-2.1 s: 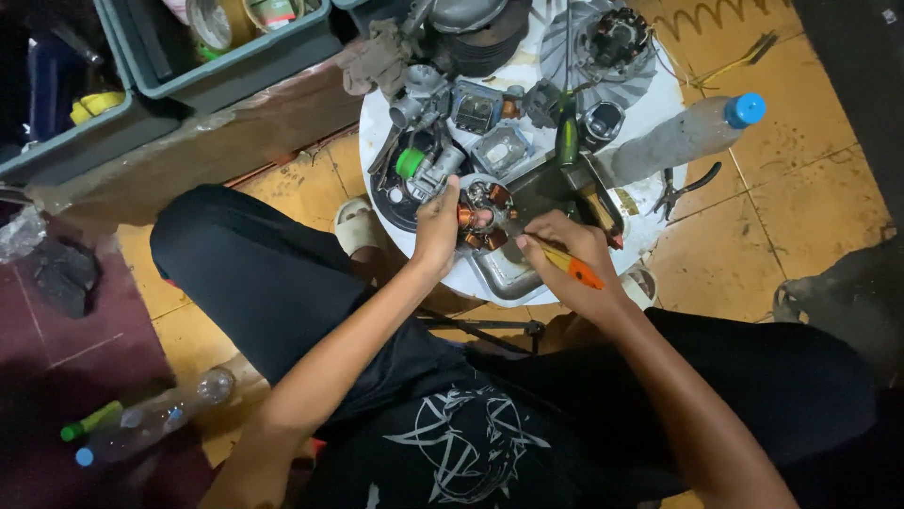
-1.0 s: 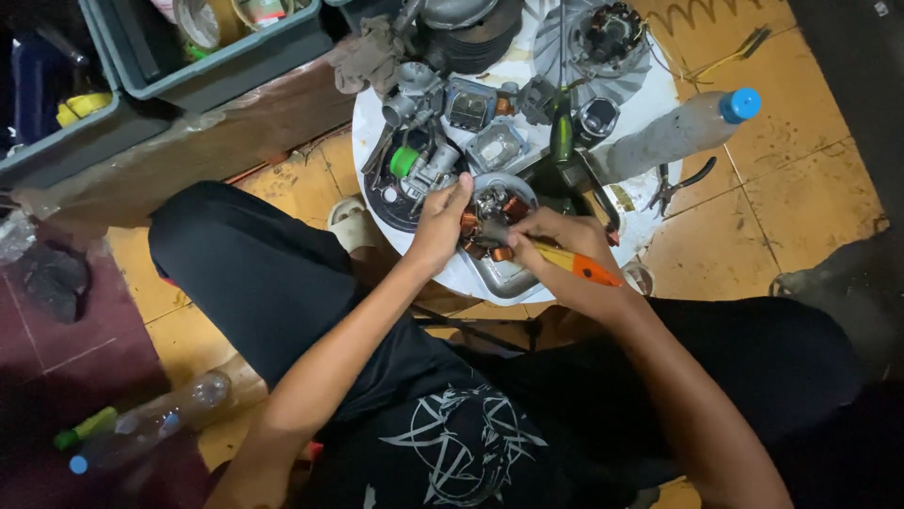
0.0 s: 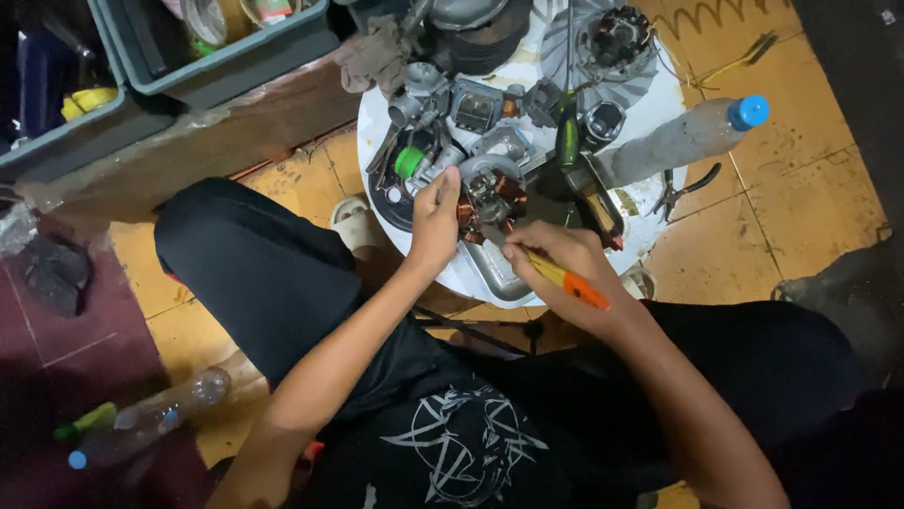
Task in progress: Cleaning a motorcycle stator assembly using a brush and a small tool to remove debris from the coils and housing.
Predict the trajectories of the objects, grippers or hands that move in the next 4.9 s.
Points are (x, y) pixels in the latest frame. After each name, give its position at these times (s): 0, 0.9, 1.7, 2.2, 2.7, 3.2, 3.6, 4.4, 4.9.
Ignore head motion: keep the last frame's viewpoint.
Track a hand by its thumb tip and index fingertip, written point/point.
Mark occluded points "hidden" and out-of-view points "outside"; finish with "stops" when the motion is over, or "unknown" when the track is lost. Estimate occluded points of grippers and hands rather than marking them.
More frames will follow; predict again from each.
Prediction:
left hand: (448, 168)/(478, 171) (450, 167)/(463, 165) (453, 179)/(473, 192) (458, 182)/(472, 202) (456, 180)/(475, 199) (461, 183)/(471, 177) (458, 184)/(474, 187) (455, 180)/(468, 181) (458, 173)/(464, 162)
right hand: (513, 250)/(505, 246) (521, 249)/(515, 248) (524, 244)/(519, 241) (522, 235)/(520, 235) (527, 236)/(521, 233) (521, 241)/(529, 248) (516, 246)/(522, 251) (517, 251)/(520, 251) (519, 255)/(518, 253)

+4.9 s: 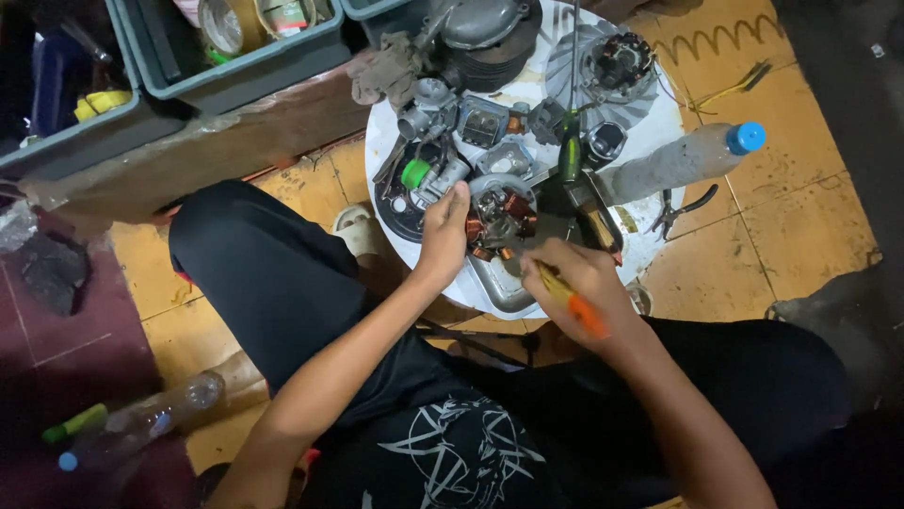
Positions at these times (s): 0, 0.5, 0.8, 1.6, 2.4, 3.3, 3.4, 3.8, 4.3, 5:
round stator with copper coils: (499, 216) (498, 220) (497, 221) (504, 224) (503, 223) (501, 217) (499, 216) (496, 219) (507, 229) (484, 204)
yellow and orange handled brush: (558, 290) (591, 293) (603, 291) (548, 284) (565, 277) (549, 273) (551, 269) (536, 277) (650, 250) (592, 269)
left hand: (465, 184)/(471, 174) (463, 179)/(483, 185) (458, 177)/(476, 187) (467, 201)/(486, 221) (469, 199)/(484, 216) (461, 196)/(481, 213) (459, 198)/(478, 217) (464, 196)/(474, 226) (477, 192)/(477, 232) (441, 164)/(476, 178)
right hand: (524, 265)/(523, 263) (559, 260)/(561, 256) (567, 247)/(568, 247) (523, 259)/(529, 271) (538, 254)/(533, 252) (511, 249)/(515, 249) (512, 260)/(518, 250) (509, 263)/(506, 255) (602, 226)/(600, 225) (552, 253)/(549, 266)

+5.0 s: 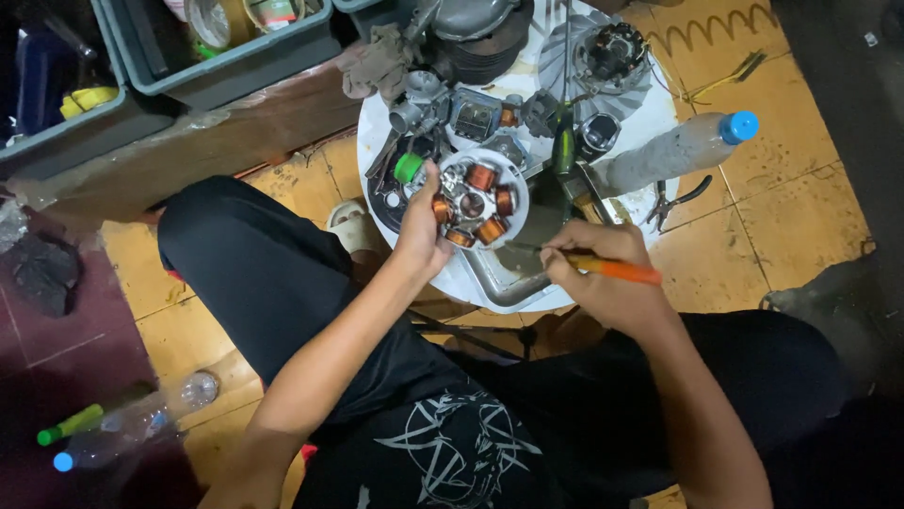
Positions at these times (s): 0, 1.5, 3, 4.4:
round stator with copper coils: (477, 199) (493, 189) (513, 235) (494, 228)
yellow and orange handled brush: (586, 263) (544, 275) (554, 269) (637, 216)
left hand: (434, 159)/(470, 173) (450, 181)/(471, 188) (498, 206)/(515, 230) (482, 177)/(491, 197)
right hand: (546, 248)/(542, 261) (514, 257)/(520, 256) (523, 262)/(515, 255) (585, 213)/(574, 212)

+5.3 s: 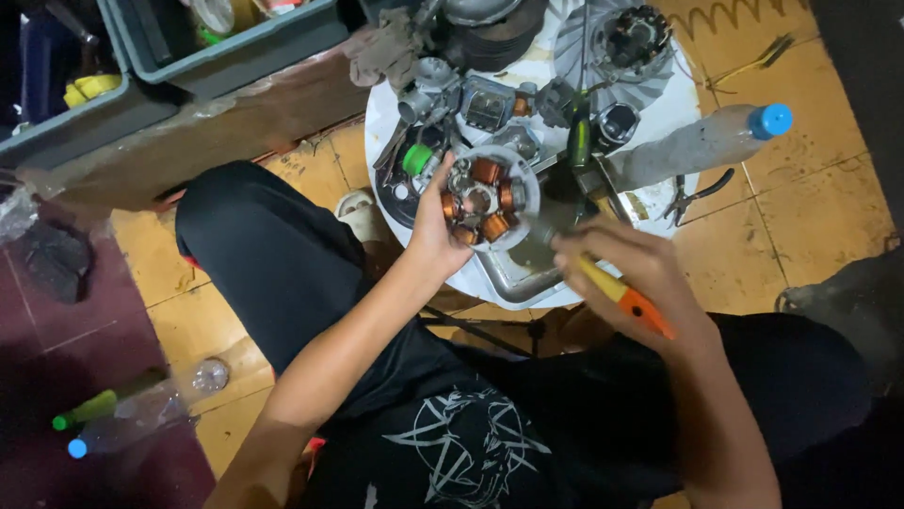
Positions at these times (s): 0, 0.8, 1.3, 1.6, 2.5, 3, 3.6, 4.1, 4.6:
round stator with copper coils: (487, 198) (497, 185) (507, 176) (512, 178) (521, 214) (521, 244) (513, 250) (511, 244) (500, 226)
yellow and orange handled brush: (600, 279) (567, 274) (568, 276) (576, 265) (583, 277) (591, 261) (632, 229) (645, 232) (638, 243)
left hand: (457, 137)/(488, 167) (441, 171)/(476, 182) (468, 158)/(487, 165) (490, 161)/(496, 178) (499, 189)/(507, 210) (520, 219)/(524, 235) (518, 214)/(506, 244) (505, 194)/(505, 220) (476, 161)/(497, 187)
right hand: (566, 265)/(558, 262) (531, 262)/(531, 264) (536, 241)/(541, 249) (560, 235)/(555, 244) (544, 263)/(541, 261) (552, 244)/(554, 241) (591, 225)/(589, 236) (599, 234)/(594, 236) (583, 231)/(573, 221)

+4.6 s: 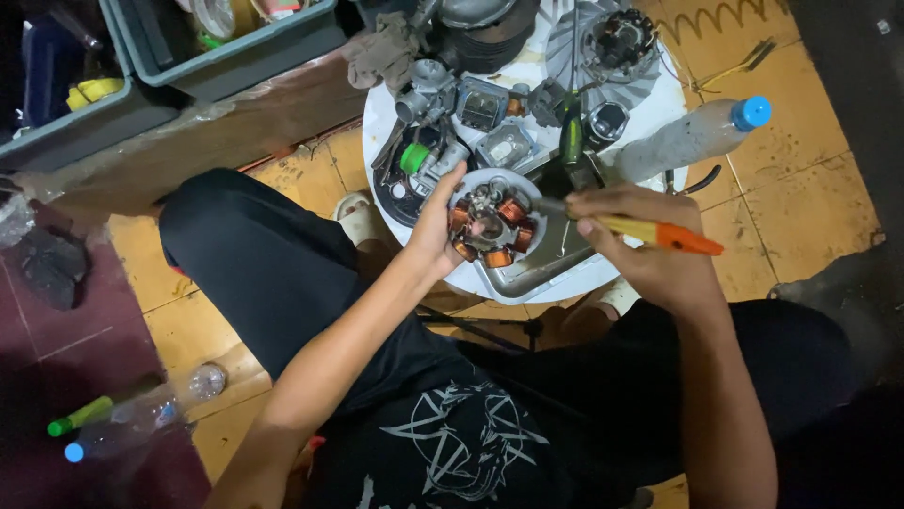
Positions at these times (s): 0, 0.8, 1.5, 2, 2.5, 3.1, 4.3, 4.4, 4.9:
round stator with copper coils: (496, 218) (477, 188) (477, 185) (485, 190) (491, 186) (491, 192) (483, 190) (484, 191) (485, 198)
yellow and orange handled brush: (627, 226) (610, 227) (546, 265) (561, 254) (559, 250) (552, 265) (541, 267) (550, 263) (520, 280)
left hand: (472, 154)/(492, 180) (432, 132)/(464, 168) (429, 149)/(464, 161) (427, 171)/(464, 173) (429, 171)/(470, 175) (432, 165)/(474, 180) (428, 172)/(465, 175) (428, 175)/(464, 183) (449, 171)/(478, 190)
right hand: (575, 216)/(565, 207) (565, 200)/(557, 201) (514, 251)/(512, 251) (530, 234)/(532, 241) (523, 233)/(533, 241) (523, 248)/(520, 250) (514, 262)/(512, 256) (519, 248)/(515, 244) (494, 255)/(496, 257)

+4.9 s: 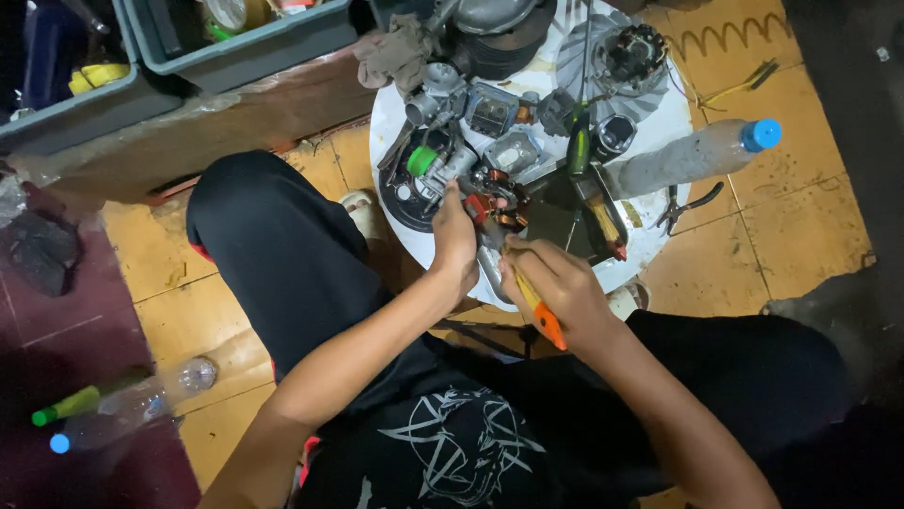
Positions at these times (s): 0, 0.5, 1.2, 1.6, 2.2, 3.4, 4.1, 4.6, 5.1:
round stator with copper coils: (493, 205) (487, 203) (481, 202) (481, 201) (488, 218) (490, 233) (489, 234) (500, 236) (504, 239)
yellow and orange handled brush: (527, 290) (619, 249) (582, 281) (608, 278) (646, 268) (641, 248) (639, 246) (580, 292) (586, 274)
left hand: (458, 177)/(486, 196) (444, 169)/(474, 184) (450, 139)/(471, 167) (450, 145)/(461, 164) (463, 165)/(487, 174) (478, 160)/(474, 180) (474, 169)/(468, 182) (487, 180)/(496, 198) (477, 195)/(489, 211)
right hand: (502, 263)/(503, 265) (568, 216)/(577, 223) (549, 265)/(536, 261) (564, 254)/(564, 254) (607, 248)/(611, 244) (607, 214)/(601, 251) (599, 212)/(594, 247) (535, 277)/(533, 279) (538, 252)/(552, 280)

